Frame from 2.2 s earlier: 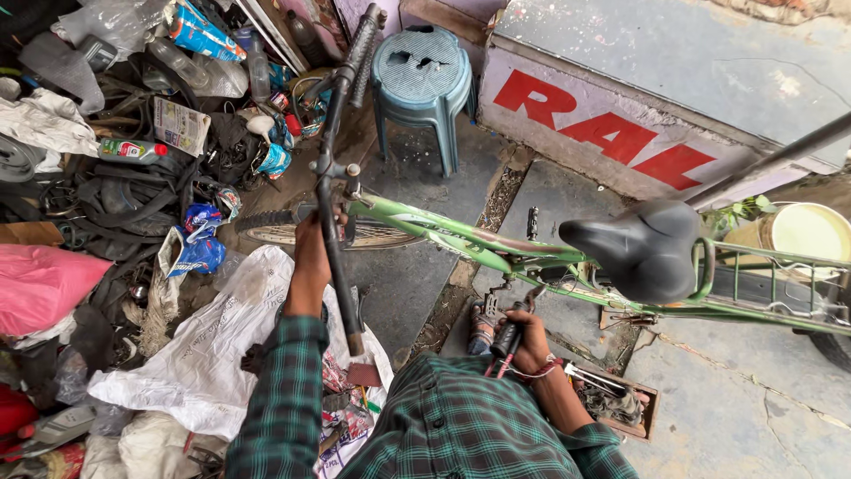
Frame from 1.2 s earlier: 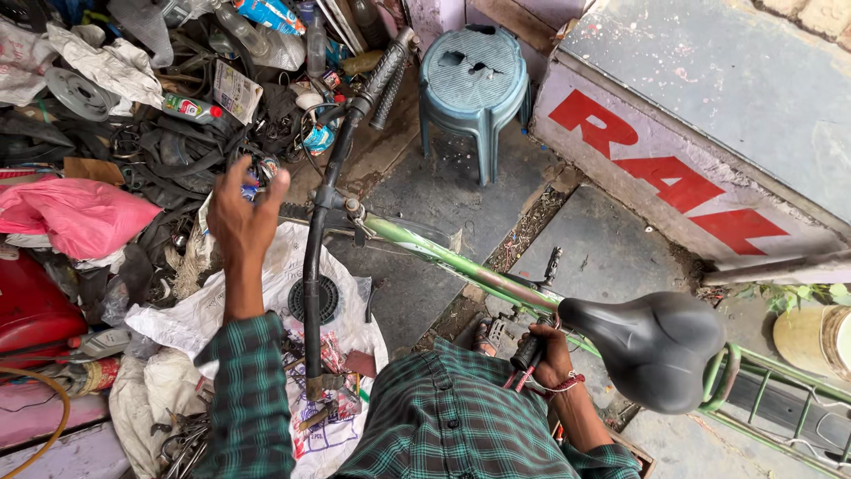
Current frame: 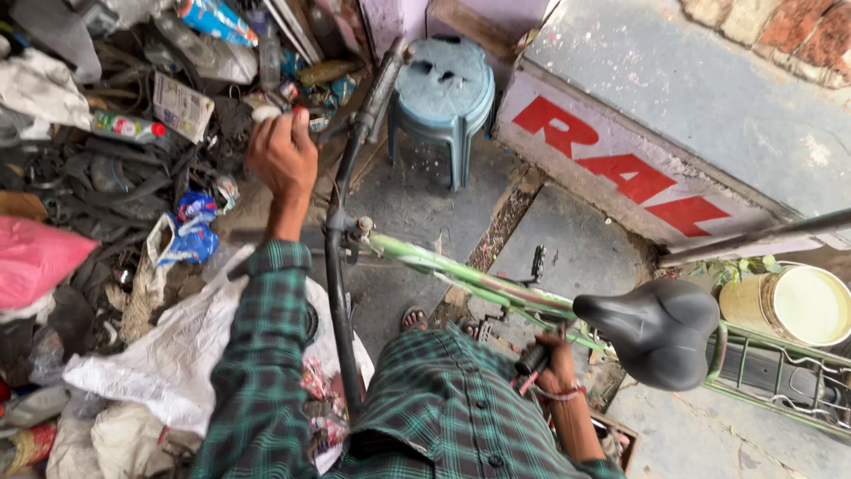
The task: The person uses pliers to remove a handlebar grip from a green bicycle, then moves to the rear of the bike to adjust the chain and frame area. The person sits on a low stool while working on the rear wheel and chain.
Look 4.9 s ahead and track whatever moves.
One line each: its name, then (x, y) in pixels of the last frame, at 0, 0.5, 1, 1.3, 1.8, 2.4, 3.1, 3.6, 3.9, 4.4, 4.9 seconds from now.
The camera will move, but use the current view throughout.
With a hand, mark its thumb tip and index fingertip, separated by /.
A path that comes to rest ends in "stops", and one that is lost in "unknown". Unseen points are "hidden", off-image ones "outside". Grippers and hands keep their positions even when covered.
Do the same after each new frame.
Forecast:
red-handled pliers: (537, 367) (545, 375) (537, 367) (541, 364) (543, 361) (544, 366) (544, 365) (542, 367) (548, 374) (551, 379) (539, 372)
thin black brake cable: (316, 140) (311, 148) (305, 157) (300, 163) (301, 169) (311, 132) (333, 163) hidden hidden hidden (294, 185)
left hand: (300, 109)/(298, 118) (326, 112)/(323, 97) (327, 113)/(317, 123) (320, 98)/(293, 110) (302, 186)/(294, 182) (322, 152)/(319, 158) (347, 122)/(336, 124) (332, 126)/(327, 121) (324, 121)/(318, 123) (333, 123)/(332, 113) (327, 96)/(318, 97)

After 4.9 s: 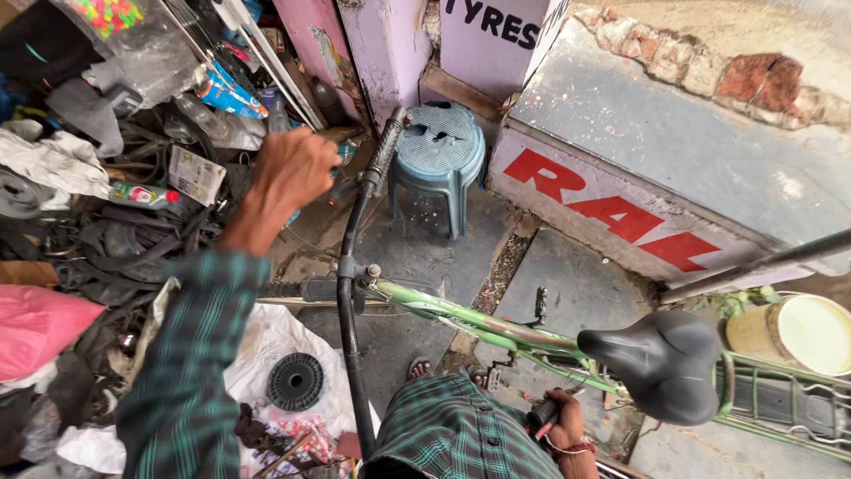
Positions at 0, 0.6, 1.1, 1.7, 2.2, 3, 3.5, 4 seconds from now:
thin black brake cable: (303, 239) (303, 206) (323, 208) (345, 209) (347, 196) (361, 199) (381, 225) (336, 203)
left hand: (334, 158)/(326, 159) (272, 195)/(267, 187) (370, 173)/(357, 166) (334, 178)/(330, 185) (332, 176)/(335, 179) (346, 181)/(340, 174) (347, 186)/(340, 180) (343, 173)/(333, 179)
right hand: (545, 379)/(547, 379) (538, 376)/(542, 376) (546, 381)/(545, 384) (543, 375)/(546, 377) (547, 379)/(548, 382) (546, 384)/(547, 387) stops

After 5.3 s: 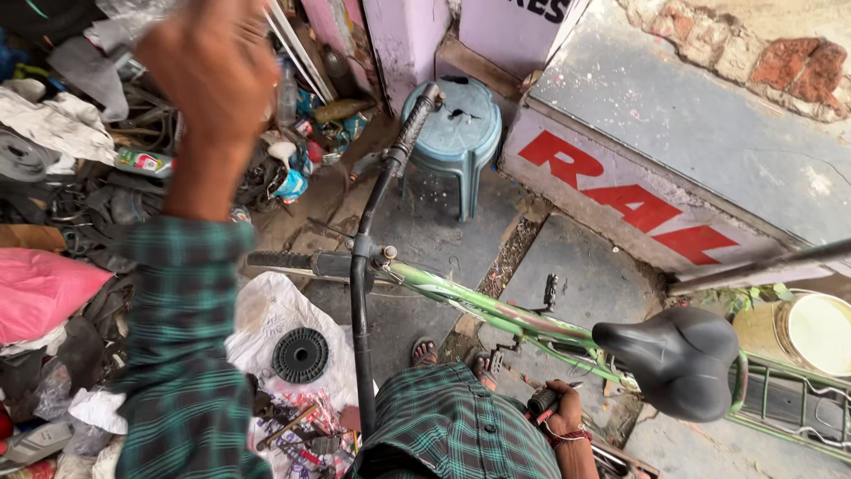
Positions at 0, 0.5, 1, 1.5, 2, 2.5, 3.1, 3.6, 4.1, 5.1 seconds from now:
green bicycle: (532, 325) (532, 325) (532, 325) (520, 320) (515, 320) (515, 319) (511, 318) (519, 320) (523, 319) (527, 319)
red-handled pliers: (553, 407) (561, 423) (565, 431) (547, 434) (532, 427) (530, 422) (545, 437) (553, 471) (532, 389) (461, 308)
black rubber handlebar grip: (543, 402) (551, 417) (561, 422) (543, 426) (530, 419) (526, 414) (541, 428) (553, 463) (532, 428) (461, 359)
thin black brake cable: (319, 224) (250, 228) (250, 228) (250, 228) (317, 166) (328, 166) hidden hidden (371, 141) (371, 141)
right hand: (545, 369)/(547, 371) (558, 383)/(557, 385) (566, 389)/(567, 392) (550, 394)/(552, 396) (538, 388)/(540, 393) (534, 381)/(537, 385) (558, 398)/(558, 402) (565, 432)/(569, 429) (507, 400)/(523, 378) (444, 337)/(455, 319)

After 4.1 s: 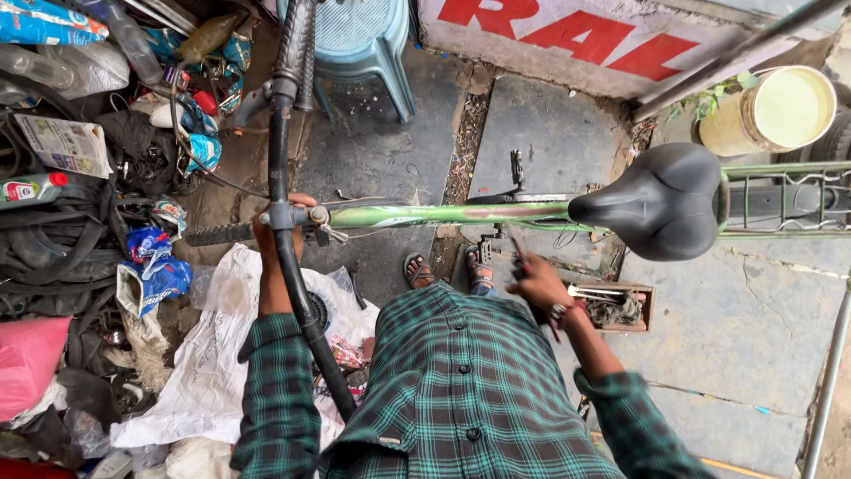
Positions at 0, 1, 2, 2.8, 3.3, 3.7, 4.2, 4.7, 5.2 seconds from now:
green bicycle: (499, 214) (502, 213) (502, 212) (490, 220) (496, 223) (491, 226) (481, 219) (486, 222) (488, 216)
red-handled pliers: (527, 269) (434, 221) (400, 219) (361, 197) (363, 199) (349, 204) (333, 204) (336, 212) (348, 203)
black rubber handlebar grip: (536, 303) (452, 269) (425, 258) (380, 235) (384, 228) (379, 229) (369, 225) (380, 228) (382, 229)
thin black brake cable: (183, 146) (183, 146) (183, 146) (250, 51) (148, 192) (166, 144) (211, 140) (198, 167) (200, 167)
left hand: (302, 192)/(302, 171) (308, 185)/(313, 184) (316, 202)/(334, 198) (279, 147)/(262, 149) (235, 242)/(245, 240) (243, 220)/(251, 223) (254, 219)/(261, 225) (250, 243)/(255, 248) (268, 243)/(277, 247)
right hand: (507, 287)/(515, 262) (428, 255)/(433, 233) (401, 250)/(400, 230) (357, 233)/(344, 209) (350, 229)/(345, 211) (349, 236)/(341, 209) (339, 234)/(338, 207) (342, 242)/(331, 221) (343, 236)/(338, 211)

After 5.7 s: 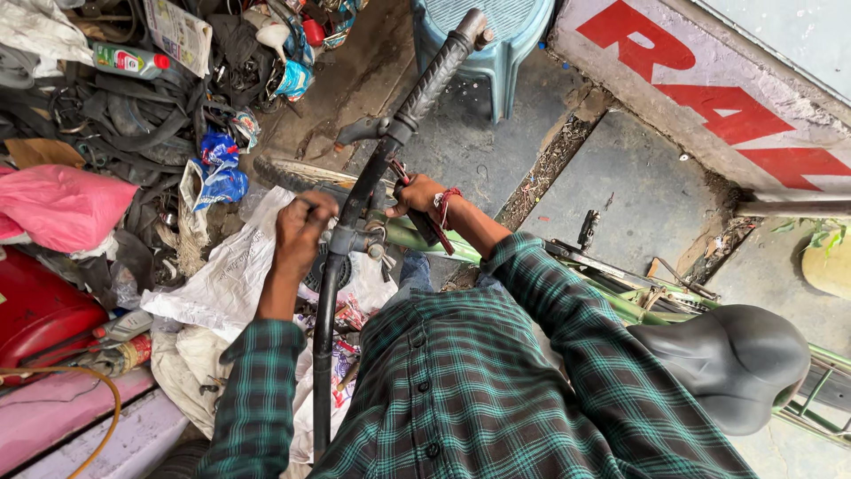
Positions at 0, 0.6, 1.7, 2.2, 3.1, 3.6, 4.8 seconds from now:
green bicycle: (532, 266) (558, 279) (558, 279) (558, 279) (522, 285) (516, 289) (544, 292)
red-handled pliers: (408, 184) (516, 218) (511, 303) (454, 255) (388, 227) (392, 241) (575, 349)
black rubber handlebar grip: (423, 224) (490, 259) outside outside outside outside outside
left hand: (331, 203)/(334, 208) (327, 301)/(338, 295) (415, 389)/(402, 370) (387, 364)/(392, 352) (375, 357)/(381, 349) (287, 374)/(310, 362) (401, 359)/(406, 352)
right hand: (382, 212)/(396, 199) (484, 214)/(495, 215) (487, 299)/(489, 300) (422, 262)/(434, 250) (363, 257)/(373, 231) (361, 252)/(374, 216) (559, 348)/(569, 336)

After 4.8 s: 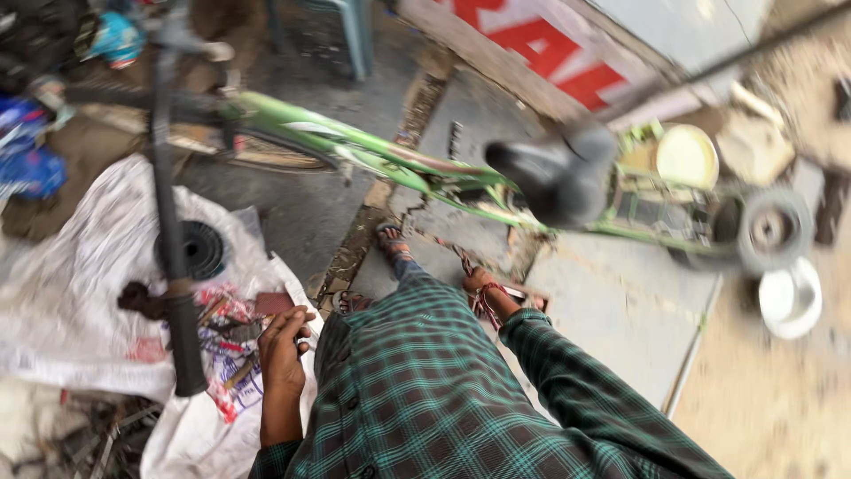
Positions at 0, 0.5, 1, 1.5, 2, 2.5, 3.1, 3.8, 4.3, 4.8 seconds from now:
green bicycle: (432, 173) (432, 173) (432, 173) (418, 163) (447, 155) (455, 147) (471, 135) (469, 141) (463, 142) (439, 195)
red-handled pliers: (472, 277) (469, 302) (481, 307) (584, 239) (584, 197) (631, 256) (638, 248) (634, 255) (645, 214) (547, 199)
left hand: (299, 316)/(304, 309) (304, 296)/(307, 290) (313, 286)/(315, 281) (344, 251)/(343, 248) (372, 185)/(371, 183) (462, 195)/(465, 197) (510, 212)/(506, 220) (492, 201)/(493, 206) (465, 211)/(457, 217) (464, 220)/(456, 226)
right hand: (458, 277)/(465, 268) (455, 304)/(467, 295) (472, 303)/(481, 306) (572, 243)/(585, 236) (572, 199)/(596, 193) (616, 251)/(628, 245) (624, 242)/(634, 236) (620, 250)/(634, 244) (624, 224)/(645, 210) (560, 219)/(555, 199)

